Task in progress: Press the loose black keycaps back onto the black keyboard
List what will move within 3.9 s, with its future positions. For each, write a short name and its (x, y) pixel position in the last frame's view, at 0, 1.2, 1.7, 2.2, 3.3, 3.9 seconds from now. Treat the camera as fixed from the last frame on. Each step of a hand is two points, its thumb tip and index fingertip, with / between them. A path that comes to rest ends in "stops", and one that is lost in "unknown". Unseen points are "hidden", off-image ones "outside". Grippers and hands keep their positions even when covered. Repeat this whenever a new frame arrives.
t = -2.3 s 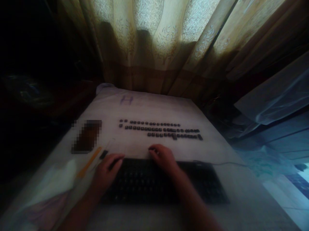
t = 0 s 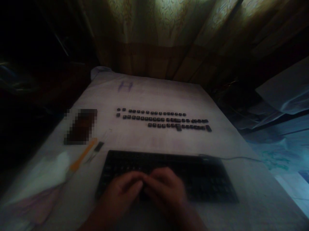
black keycap: (144, 182) (144, 169) (144, 169) (144, 168) hidden hidden
left hand: (140, 182)/(148, 180) (135, 184)/(143, 174) (136, 182)/(143, 173) (136, 182)/(143, 173) (136, 182)/(143, 173) (131, 182)/(141, 173)
right hand: (148, 186)/(140, 177) (149, 173)/(143, 170) (150, 173)/(144, 171) (148, 172)/(143, 171) (154, 168)/(147, 167) (157, 149)/(151, 149)

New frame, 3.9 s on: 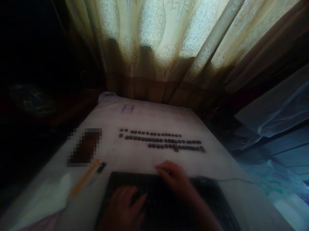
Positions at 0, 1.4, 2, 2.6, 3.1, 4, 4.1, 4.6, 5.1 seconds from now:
black keycap: (150, 146) (154, 163) (156, 192) (153, 191) (153, 192) (153, 192) hidden hidden hidden
left hand: (134, 206)/(144, 196) (135, 208)/(145, 197) (138, 207)/(146, 196) (138, 207)/(146, 196) (140, 210)/(148, 198) (149, 214)/(152, 199) (148, 214)/(151, 198) (148, 213)/(152, 199) (145, 211)/(153, 199)
right hand: (159, 170)/(153, 170) (156, 164)/(154, 162) (161, 199)/(156, 192) (158, 197)/(153, 192) (158, 197)/(152, 193) (158, 194)/(151, 193) (158, 193)/(151, 194) (158, 193)/(152, 194) (203, 183)/(197, 180)

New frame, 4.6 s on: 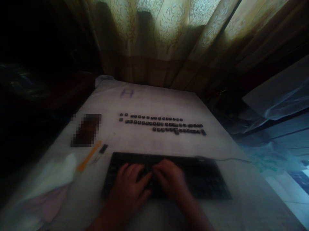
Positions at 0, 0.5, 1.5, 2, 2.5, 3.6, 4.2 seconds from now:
black keyboard: (165, 176) (161, 176) (161, 173) (158, 168) (157, 173) stops
left hand: (147, 185)/(151, 174) (145, 184)/(152, 175) (140, 188)/(145, 173) (142, 192)/(142, 174) (142, 196)/(141, 184) (159, 191)/(161, 182) (157, 187)/(162, 182)
right hand: (157, 170)/(151, 171) (201, 161)/(195, 159) (219, 165)/(211, 161) (218, 163)/(211, 158) unknown

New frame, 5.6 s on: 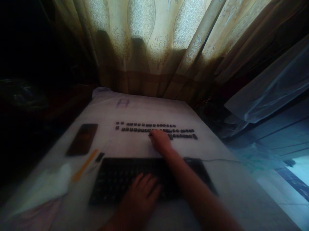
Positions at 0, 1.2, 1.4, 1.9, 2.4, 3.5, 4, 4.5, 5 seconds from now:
black keycap: (150, 135) (154, 166) (153, 165) (152, 168) (152, 171) (147, 173) (148, 172) (147, 173) hidden
left hand: (154, 195)/(160, 188) (150, 201)/(159, 195) (141, 193)/(146, 185) (142, 195)/(147, 184) (144, 196)/(148, 183) (144, 195)/(148, 183) (146, 195)/(149, 182) stops
right hand: (151, 136)/(149, 136) (157, 168)/(152, 165) (157, 170)/(152, 164) (156, 171)/(151, 169) (156, 173)/(150, 170) (151, 175)/(147, 173) (151, 175)/(146, 173) (150, 175)/(146, 173) (151, 173)/(145, 173)

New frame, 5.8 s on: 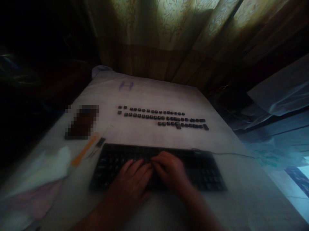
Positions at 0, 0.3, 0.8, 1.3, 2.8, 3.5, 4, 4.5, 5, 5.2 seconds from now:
black keycap: (160, 123) (160, 123) (160, 123) (160, 123) (160, 123) (160, 123) (159, 122) (158, 127) (162, 147) (163, 159)
right hand: (155, 162)/(149, 162) (156, 161)/(151, 162) (157, 163)/(152, 165) (157, 162)/(153, 165) (158, 160)/(154, 161) (166, 129)/(162, 127) (160, 124)/(159, 125) (159, 130)/(157, 129) (163, 148)/(160, 145) (163, 162)/(161, 156)

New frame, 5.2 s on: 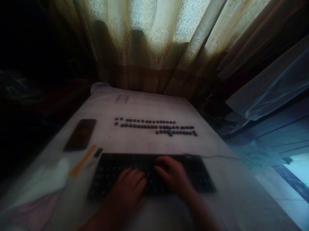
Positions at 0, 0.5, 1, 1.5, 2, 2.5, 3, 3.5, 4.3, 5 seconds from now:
black keycap: (156, 164) (162, 162) (157, 164) (151, 167) (152, 166) (152, 166) hidden hidden hidden hidden
left hand: (142, 189)/(147, 180) (142, 190)/(148, 183) (144, 192)/(149, 187) (146, 188)/(149, 176) (150, 186)/(151, 173) (150, 187)/(150, 173) (151, 186)/(150, 173) (151, 187)/(151, 173) (148, 186)/(150, 173) (148, 186)/(150, 173)
right hand: (157, 168)/(155, 163) (163, 167)/(160, 162) (159, 169)/(156, 165) (155, 171)/(151, 167) (155, 171)/(150, 168) (155, 171)/(150, 168) (155, 169)/(149, 168) (159, 165)/(153, 165) (161, 161)/(156, 161) (164, 136)/(159, 133)

